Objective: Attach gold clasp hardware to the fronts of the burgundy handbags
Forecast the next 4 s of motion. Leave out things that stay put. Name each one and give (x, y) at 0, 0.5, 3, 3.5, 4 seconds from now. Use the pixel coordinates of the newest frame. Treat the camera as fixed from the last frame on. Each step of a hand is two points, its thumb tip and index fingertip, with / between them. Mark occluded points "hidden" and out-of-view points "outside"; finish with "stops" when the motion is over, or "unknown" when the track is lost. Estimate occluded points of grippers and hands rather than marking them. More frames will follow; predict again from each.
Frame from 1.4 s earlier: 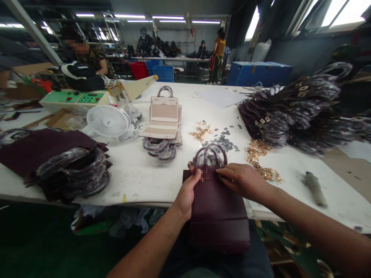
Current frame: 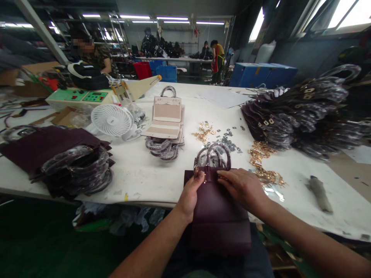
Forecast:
burgundy handbag panel with beige lining: (219, 212) (220, 210) (167, 119) stops
gold turn-lock clasp: hidden hidden hidden (203, 137) (224, 172)
right hand: (221, 180)/(218, 176) (219, 179)/(217, 175) (224, 131)/(223, 130) (202, 142)/(202, 140) (229, 169)/(223, 169)

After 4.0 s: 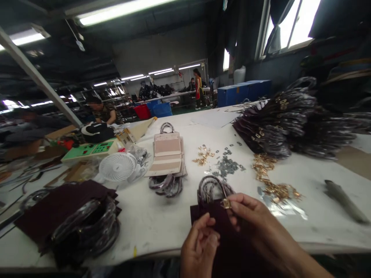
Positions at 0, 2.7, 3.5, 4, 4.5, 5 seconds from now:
burgundy handbag panel with beige lining: (223, 236) (223, 236) (223, 236) (223, 236) (223, 236) (243, 247)
gold turn-lock clasp: (226, 204) (239, 277) outside (240, 268) (231, 236) (248, 216)
right hand: (228, 200)/(225, 199) outside outside (246, 275)/(239, 260) (233, 242)/(230, 231) (250, 219)/(243, 210)

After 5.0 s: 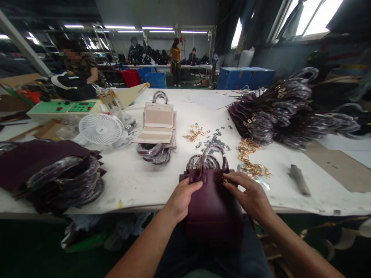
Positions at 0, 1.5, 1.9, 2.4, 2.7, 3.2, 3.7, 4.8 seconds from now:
right hand: (226, 183)/(222, 177) (219, 179)/(212, 177) (219, 181)/(212, 176) (220, 181)/(214, 178) (219, 181)/(214, 178) (221, 183)/(214, 178) (222, 181)/(214, 179) (219, 184)/(214, 184)

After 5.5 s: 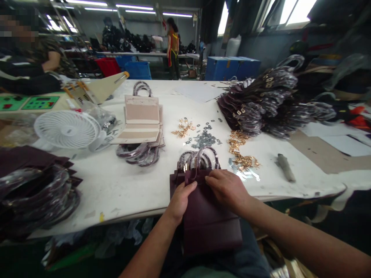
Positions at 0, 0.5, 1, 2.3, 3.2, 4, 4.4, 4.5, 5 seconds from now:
burgundy handbag panel with beige lining: (210, 210) (214, 212) (215, 215) (214, 213) (205, 222) (207, 234) (208, 236) (208, 235) (204, 229)
gold turn-lock clasp: hidden (215, 181) (215, 184) (209, 185) (209, 189) (214, 192) stops
small gold strap loop: hidden hidden hidden (248, 185) (203, 201) (199, 202) hidden hidden hidden
left hand: (197, 182)/(202, 177) (204, 183)/(198, 173) (203, 184)/(198, 179) (186, 185)/(185, 176) (181, 197)/(181, 189) (184, 203)/(190, 202) (189, 202)/(194, 201) (190, 204)/(195, 202) (184, 199)/(187, 193)
right hand: (210, 182)/(208, 184) (243, 170)/(239, 165) (248, 169)/(247, 172) (251, 188)/(247, 188) (208, 208)/(207, 203) (203, 208)/(199, 200) (202, 208)/(196, 203) (201, 207)/(195, 204) (199, 204)/(193, 200)

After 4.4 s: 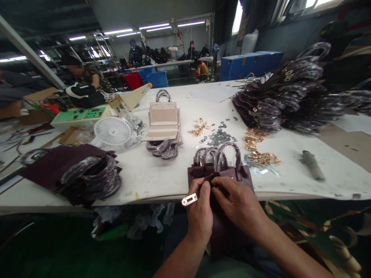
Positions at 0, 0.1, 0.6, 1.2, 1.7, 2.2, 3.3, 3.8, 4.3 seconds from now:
burgundy handbag panel with beige lining: (221, 215) (222, 214) (218, 209) (215, 191) (223, 193) (223, 193) (220, 200) (216, 201) (225, 199)
gold turn-lock clasp: (225, 175) (225, 175) (225, 175) (212, 167) (216, 165) hidden hidden hidden hidden
small gold strap loop: hidden hidden hidden (197, 171) (202, 169) hidden (200, 177) hidden hidden
small gold strap loop: hidden hidden hidden hidden hidden (283, 158) (232, 174) (236, 170) (239, 167)
left hand: (204, 182)/(208, 182) (205, 183)/(209, 183) (200, 180)/(202, 177) (195, 165)/(191, 165) (206, 174)/(198, 154) (225, 174)/(229, 166) (228, 162)/(228, 163) (257, 168)/(245, 161) (228, 174)/(227, 163)
right hand: (215, 188)/(210, 184) (214, 188)/(209, 184) (212, 184)/(207, 181) (273, 157)/(273, 155) (278, 161)/(280, 162) (285, 156)/(282, 153) (238, 178)/(236, 175) (222, 181)/(218, 178) (240, 165)/(239, 166)

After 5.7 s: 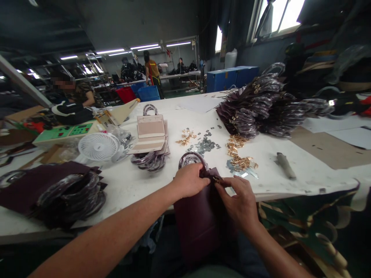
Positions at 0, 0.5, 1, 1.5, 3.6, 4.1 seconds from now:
burgundy handbag panel with beige lining: (204, 216) (204, 218) (204, 218) (205, 218) (128, 145) (143, 147)
small gold strap loop: (215, 179) (214, 181) (215, 178) (219, 186) hidden hidden
left hand: (209, 181)/(207, 178) (209, 182)/(204, 182) (213, 182)/(207, 182) (215, 185)/(215, 184) (108, 118)/(110, 111) (141, 135)/(137, 132)

